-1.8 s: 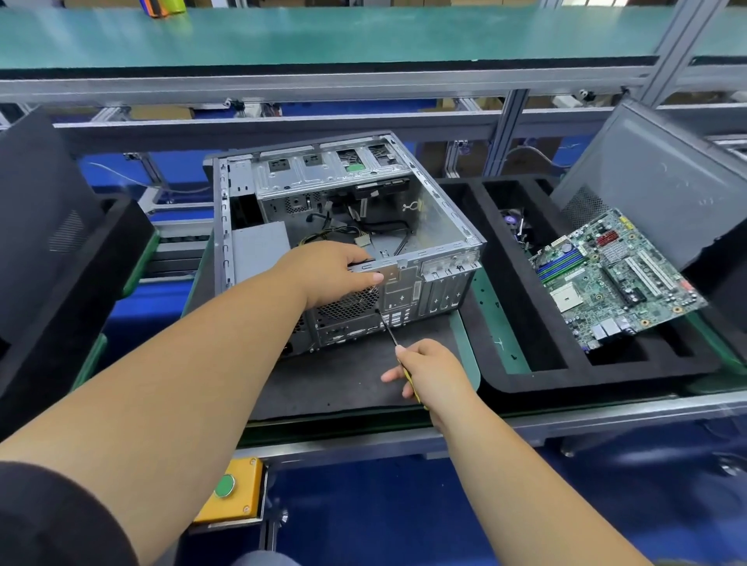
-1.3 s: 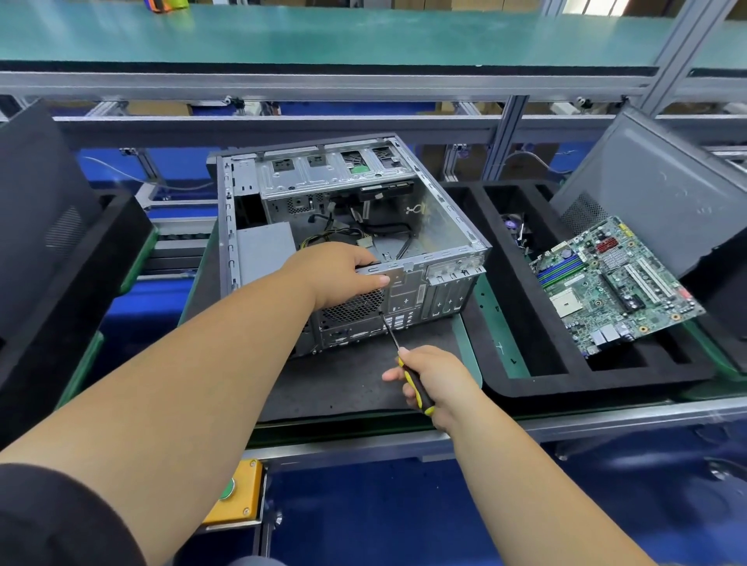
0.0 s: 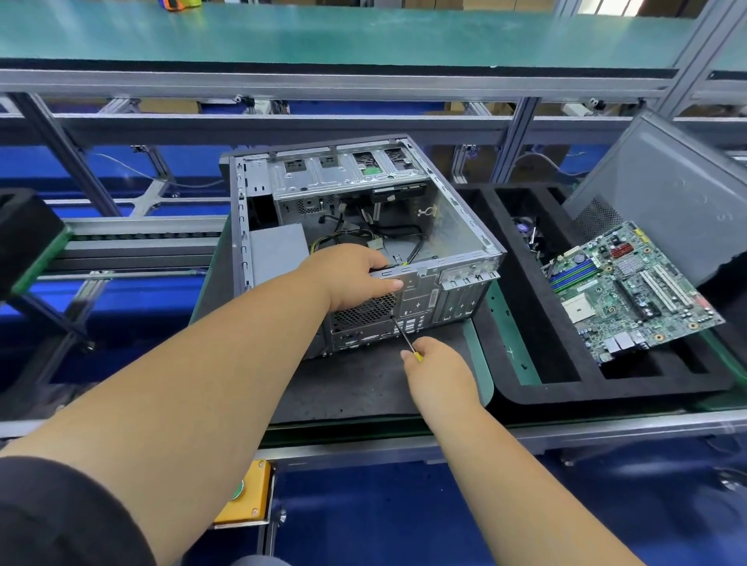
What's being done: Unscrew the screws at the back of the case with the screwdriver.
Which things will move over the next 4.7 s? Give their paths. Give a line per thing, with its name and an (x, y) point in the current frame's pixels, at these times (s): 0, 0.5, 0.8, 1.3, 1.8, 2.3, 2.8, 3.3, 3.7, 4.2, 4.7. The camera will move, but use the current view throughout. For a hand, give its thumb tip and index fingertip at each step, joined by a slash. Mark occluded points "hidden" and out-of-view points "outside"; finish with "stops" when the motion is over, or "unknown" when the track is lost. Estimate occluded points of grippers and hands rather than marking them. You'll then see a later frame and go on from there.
yellow and black screwdriver: (418, 357) (417, 370) (414, 374) (416, 374) (417, 373) (417, 373) (415, 374) (417, 373) stops
right hand: (408, 347)/(414, 365) (406, 356)/(397, 374) (397, 361)/(402, 373) (405, 358)/(400, 377) (412, 361)/(403, 381) (417, 364)/(404, 385) (415, 363)/(396, 382) (411, 361)/(398, 380) (413, 364)/(415, 378) (411, 359)/(404, 377) (410, 360)/(415, 377)

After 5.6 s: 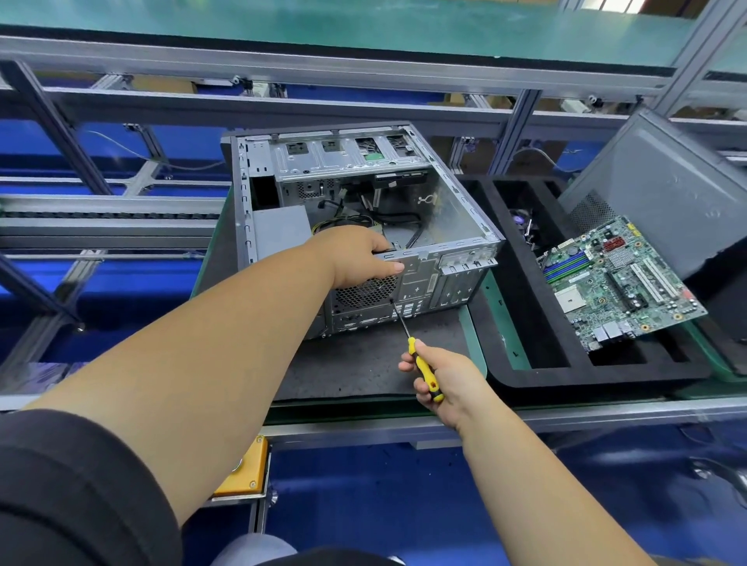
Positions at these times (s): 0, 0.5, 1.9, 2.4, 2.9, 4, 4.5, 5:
yellow and black screwdriver: (417, 352) (418, 348) (417, 353) (419, 348) (419, 353) (418, 348) (428, 350) (474, 341)
small dark screw: (391, 301) (392, 301) (392, 302) (392, 301) (394, 303) (393, 303) (406, 303) (386, 365)
right hand: (412, 342)/(402, 360) (410, 348)/(425, 350) (415, 340)/(398, 359) (408, 347)/(427, 356) (417, 339)/(401, 360) (406, 348)/(419, 351) (420, 346)/(423, 354) (473, 341)/(465, 344)

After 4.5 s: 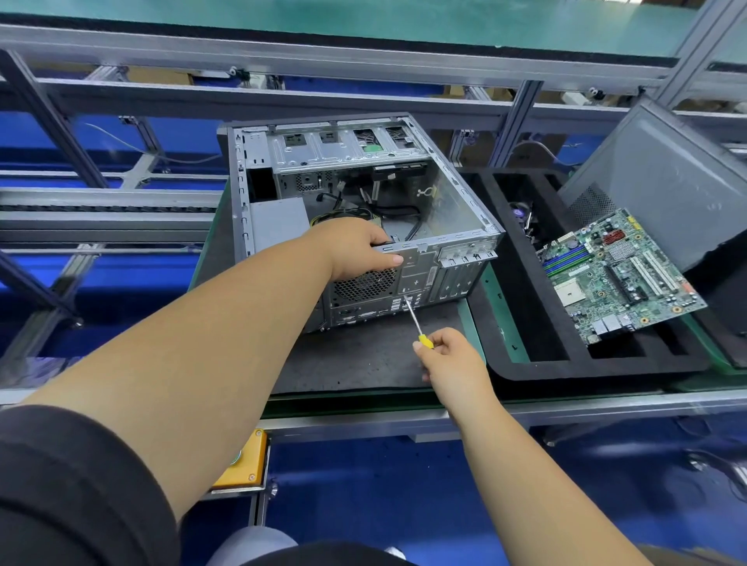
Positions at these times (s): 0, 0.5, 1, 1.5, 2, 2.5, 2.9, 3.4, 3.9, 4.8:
yellow and black screwdriver: (427, 343) (473, 334) (386, 348) (505, 315) (482, 329) (376, 347) (361, 350) (360, 348) (360, 347) (354, 356)
small dark screw: (405, 296) (385, 358) hidden hidden hidden hidden hidden hidden hidden hidden
left hand: (399, 255)/(388, 252) (400, 254)/(393, 249) (399, 255)/(389, 248) (401, 255)/(394, 250) (400, 257)/(381, 246) (373, 258)/(371, 245) stops
right hand: (419, 339)/(422, 347) (472, 334)/(464, 337) (371, 350)/(381, 345) (498, 316)/(494, 317) (470, 328)/(470, 333) (371, 351)/(372, 351) (352, 351)/(350, 355) (354, 346)/(349, 352) (354, 345)/(349, 353) (353, 340)/(337, 359)

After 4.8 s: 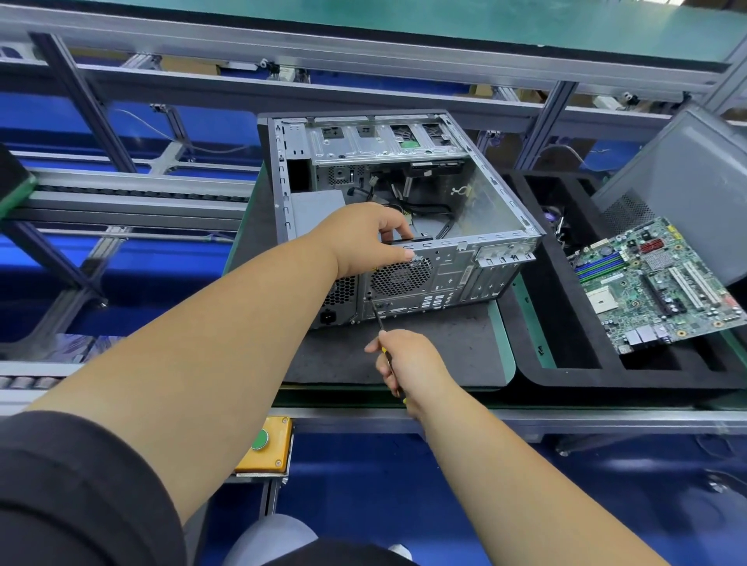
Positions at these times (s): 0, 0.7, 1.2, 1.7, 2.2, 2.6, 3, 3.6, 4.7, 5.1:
right hand: (385, 335)/(369, 352) (378, 339)/(363, 356) (370, 342)/(375, 355) (382, 340)/(367, 358) (384, 344)/(359, 361) (385, 343)/(364, 359) (380, 343)/(364, 360) (372, 342)/(378, 358) (378, 351)/(389, 361) (386, 343)/(367, 364)

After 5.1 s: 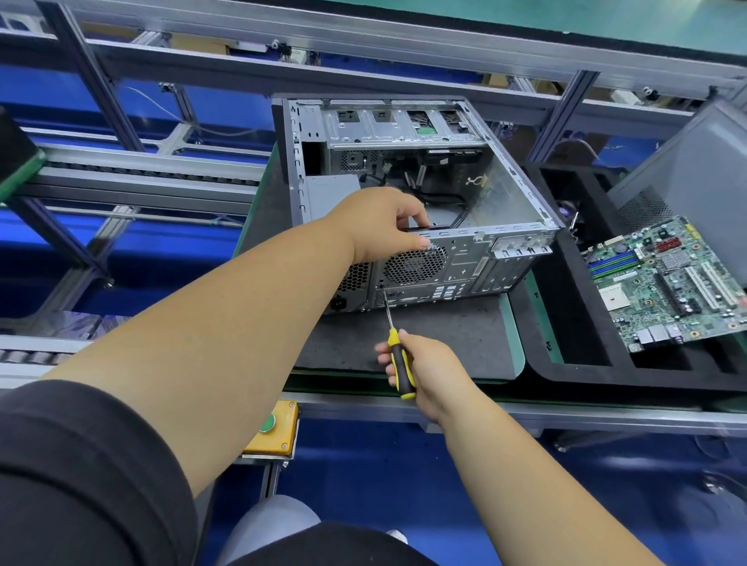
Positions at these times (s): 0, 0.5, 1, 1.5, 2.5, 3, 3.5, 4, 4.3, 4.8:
right hand: (397, 331)/(378, 352) (387, 333)/(399, 346) (400, 324)/(377, 348) (382, 336)/(387, 345) (391, 333)/(408, 344) (392, 328)/(381, 347) (392, 326)/(378, 349) (385, 336)/(391, 347) (401, 333)/(381, 352) (401, 342)/(393, 346)

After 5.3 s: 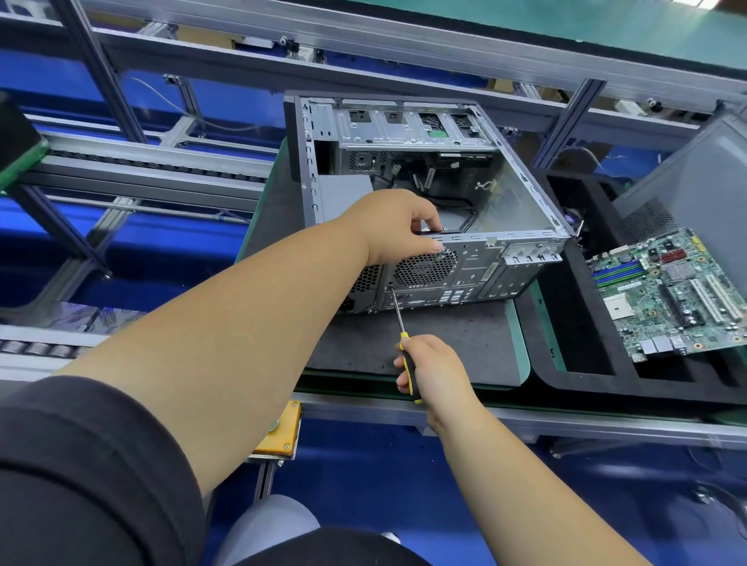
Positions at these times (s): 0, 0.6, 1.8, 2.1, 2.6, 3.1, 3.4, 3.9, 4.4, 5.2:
yellow and black screwdriver: (406, 347) (403, 346) (405, 346) (405, 346) (415, 342) (418, 338) (424, 345) (411, 317) (412, 316) (574, 334)
left hand: (442, 243)/(440, 231) (442, 243)/(440, 231) (441, 243)/(440, 230) (442, 243)/(440, 231) (442, 243)/(441, 230) (440, 243)/(437, 233) (440, 241)/(437, 234) (440, 242)/(436, 231) (440, 242)/(436, 232) (428, 226)/(434, 233)
right hand: (406, 340)/(396, 348) (403, 338)/(390, 349) (405, 336)/(386, 350) (392, 334)/(393, 350) (410, 330)/(402, 335) (408, 330)/(411, 332) (419, 335)/(414, 340) (385, 291)/(393, 299) (386, 295)/(393, 297) (548, 315)/(549, 320)

